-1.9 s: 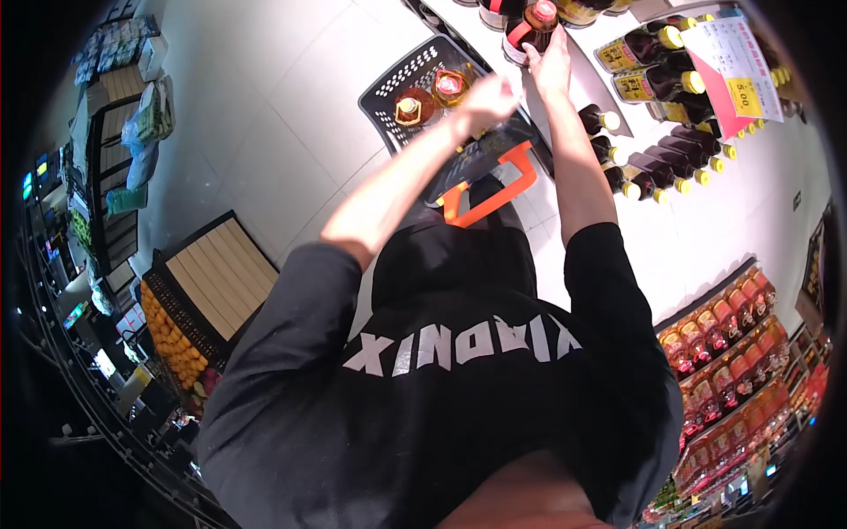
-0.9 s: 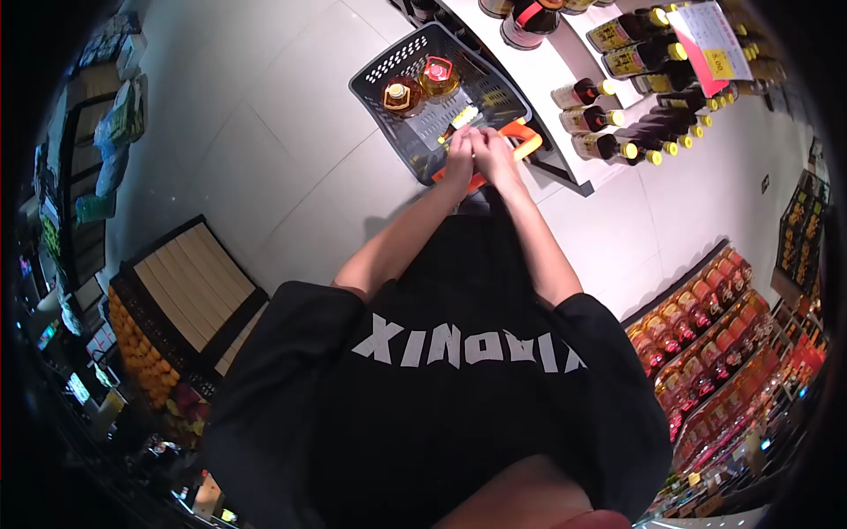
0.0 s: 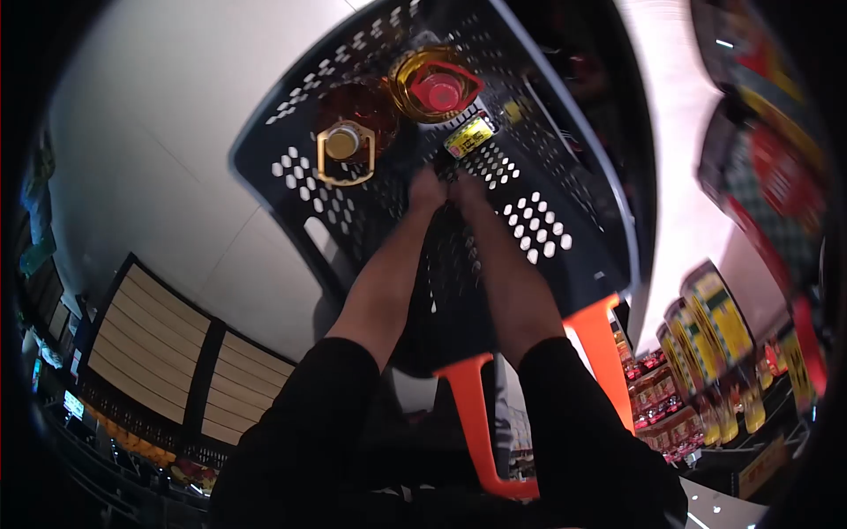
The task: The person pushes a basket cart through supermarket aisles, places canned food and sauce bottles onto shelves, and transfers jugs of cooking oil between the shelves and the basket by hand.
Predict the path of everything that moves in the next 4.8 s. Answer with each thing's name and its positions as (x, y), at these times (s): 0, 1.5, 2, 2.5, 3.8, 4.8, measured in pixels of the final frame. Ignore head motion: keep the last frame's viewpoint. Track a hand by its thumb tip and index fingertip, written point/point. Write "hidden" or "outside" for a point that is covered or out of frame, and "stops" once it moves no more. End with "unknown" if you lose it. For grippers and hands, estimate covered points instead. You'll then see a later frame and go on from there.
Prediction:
gray basket cart with orange handle: (443, 198) (443, 198) (445, 197) (449, 197) (444, 187) (445, 179)
small dark sauce bottle with yellow cap: (464, 140) (764, 338) (766, 299) (756, 303) (761, 418) (756, 361)
left hand: (442, 177)/(434, 169) (613, 513)/(624, 489) (586, 473)/(575, 460) (582, 474)/(578, 459) (540, 479)/(527, 466) (538, 482)/(525, 469)
right hand: (447, 176)/(450, 177) (754, 379)/(761, 350) (760, 335)/(771, 317) (792, 328)/(785, 319) unknown

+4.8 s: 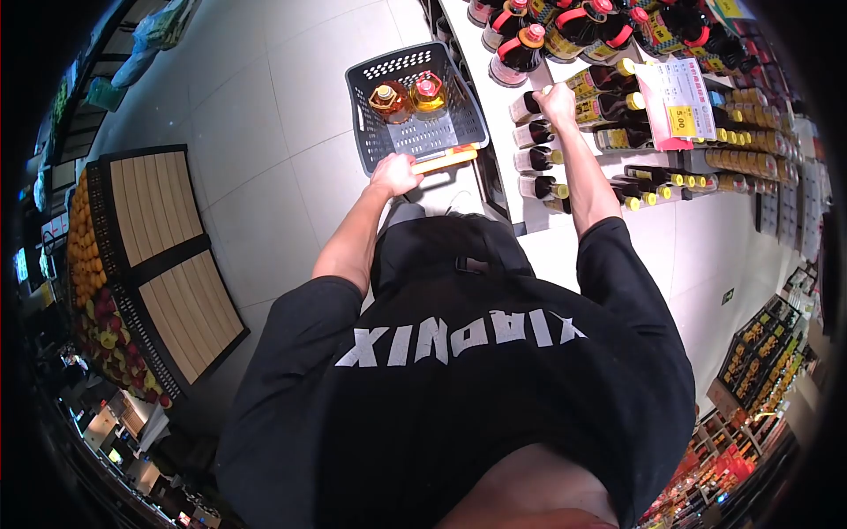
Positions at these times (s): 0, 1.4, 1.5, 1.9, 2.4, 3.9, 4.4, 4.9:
gray basket cart with orange handle: (417, 110) (408, 100) (407, 96) (391, 64) (358, 13) outside outside outside
yellow oil jug with red cap: (427, 94) (420, 86) (419, 82) (399, 50) outside outside outside outside
amber oil jug with gold cap: (390, 102) (382, 95) (381, 91) (365, 63) (339, 16) outside outside outside
left hand: (417, 177)/(411, 172) (416, 170)/(412, 169) (414, 164)/(411, 163) (398, 117)/(398, 112) (364, 36)/(362, 36) outside outside outside
right hand: (533, 94)/(550, 97) (440, 165)/(445, 161) (439, 159)/(443, 154) (420, 101)/(425, 100) (382, 33)/(388, 30) outside outside outside

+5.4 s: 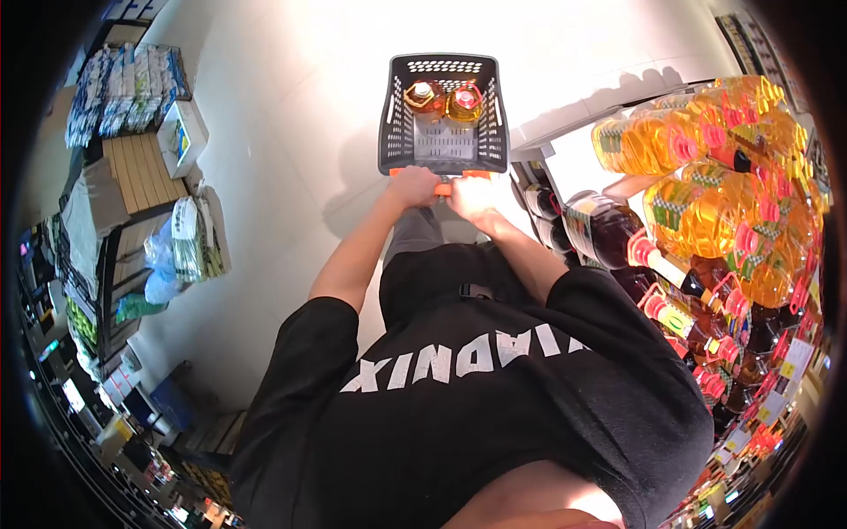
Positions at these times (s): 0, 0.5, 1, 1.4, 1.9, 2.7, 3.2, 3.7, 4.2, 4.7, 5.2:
gray basket cart with orange handle: (443, 119) (475, 68) (508, 58) (512, 53) (519, 65) stops
yellow oil jug with red cap: (464, 104) (495, 70) (532, 62) (542, 49) (550, 53) (555, 68) (564, 57) outside outside (593, 129) (628, 178)
amber oil jug with gold cap: (425, 101) (477, 59) (512, 52) (515, 48) (516, 58) stops
left hand: (433, 195)/(428, 189) (420, 100)/(417, 94) (442, 63)/(442, 59) (468, 39)/(475, 39) (436, 38)/(441, 45) (545, 83)/(557, 86) (535, 64)/(533, 59) outside outside (636, 168)/(628, 147) (617, 213)/(614, 206)
right hand: (451, 193)/(458, 191) (431, 104)/(442, 111) (445, 74)/(453, 82) (461, 43)/(459, 57) (449, 37)/(447, 49) (535, 89)/(542, 101) (542, 94)/(533, 102) (504, 2)/outside (499, 65)/(503, 39) (524, 189)/(539, 166) (566, 197)/(575, 178)

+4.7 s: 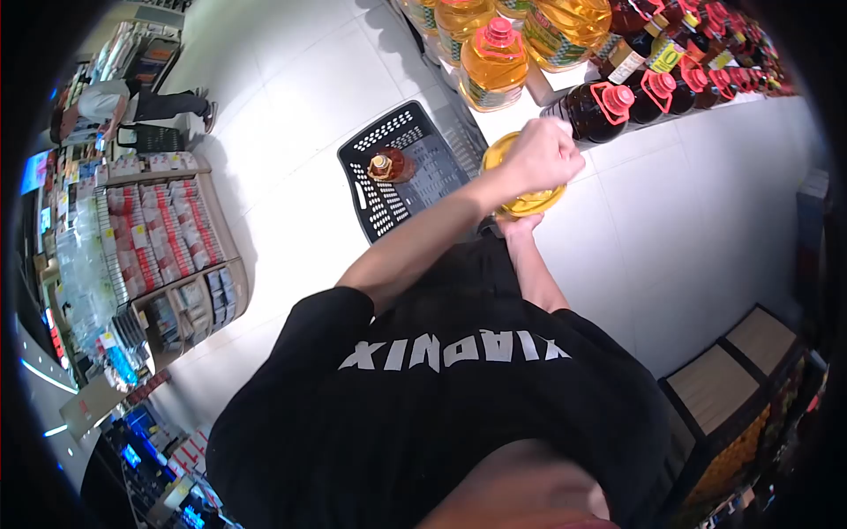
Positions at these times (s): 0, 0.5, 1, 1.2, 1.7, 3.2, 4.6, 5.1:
gray basket cart with orange handle: (408, 172) (408, 172) (408, 172) (408, 172) (398, 174) (305, 40) outside outside
yellow oil jug with red cap: (524, 175) (559, 131) (540, 93) (541, 101) (584, 119) (584, 119) hidden hidden
amber oil jug with gold cap: (390, 165) (390, 165) (390, 165) (390, 165) (385, 164) (316, 56) outside outside
left hand: (574, 160)/(554, 163) (593, 152)/(587, 154) (581, 99)/(573, 96) (563, 107)/(552, 71) (421, 253)/(416, 250) (281, 51)/(281, 53) unknown
right hand: (548, 204)/(524, 183) (555, 163)/(535, 148) (543, 148)/(523, 140) (518, 163)/(500, 164) (430, 246)/(433, 242) (295, 43)/(301, 40) outside outside

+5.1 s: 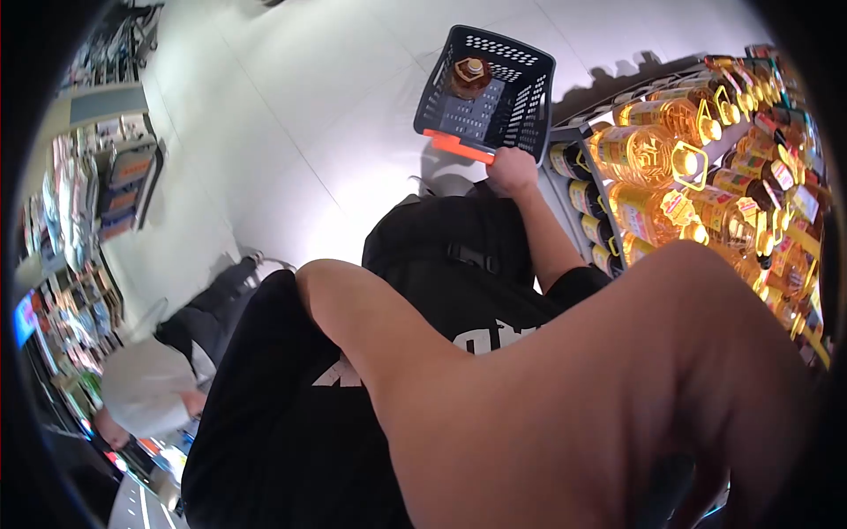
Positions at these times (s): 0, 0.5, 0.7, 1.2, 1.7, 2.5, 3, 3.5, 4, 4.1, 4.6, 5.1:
gray basket cart with orange handle: (487, 95) (546, 13) outside outside outside hidden hidden hidden hidden hidden hidden hidden
amber oil jug with gold cap: (468, 77) outside outside outside hidden hidden hidden hidden hidden hidden hidden hidden
right hand: (493, 162)/(501, 166) (506, 87)/(516, 94) (530, 59)/(538, 67) (586, 12)/(587, 18) outside/(620, 2) outside outside unknown

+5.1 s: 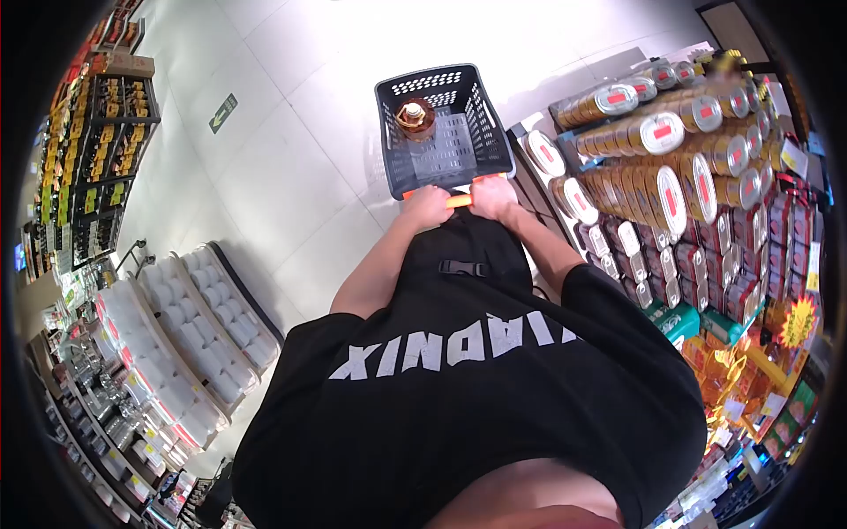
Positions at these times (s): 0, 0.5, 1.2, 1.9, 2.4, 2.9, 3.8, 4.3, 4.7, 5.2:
gray basket cart with orange handle: (442, 132) (451, 72) (487, 6) outside outside outside outside outside outside outside
amber oil jug with gold cap: (416, 119) (437, 55) outside outside outside outside outside outside outside outside
left hand: (449, 210)/(443, 205) (420, 146)/(413, 144) (437, 42)/(436, 45) outside outside outside outside outside outside outside
right hand: (474, 205)/(479, 199) (450, 145)/(455, 144) (456, 52)/(466, 60) outside outside outside outside outside outside outside

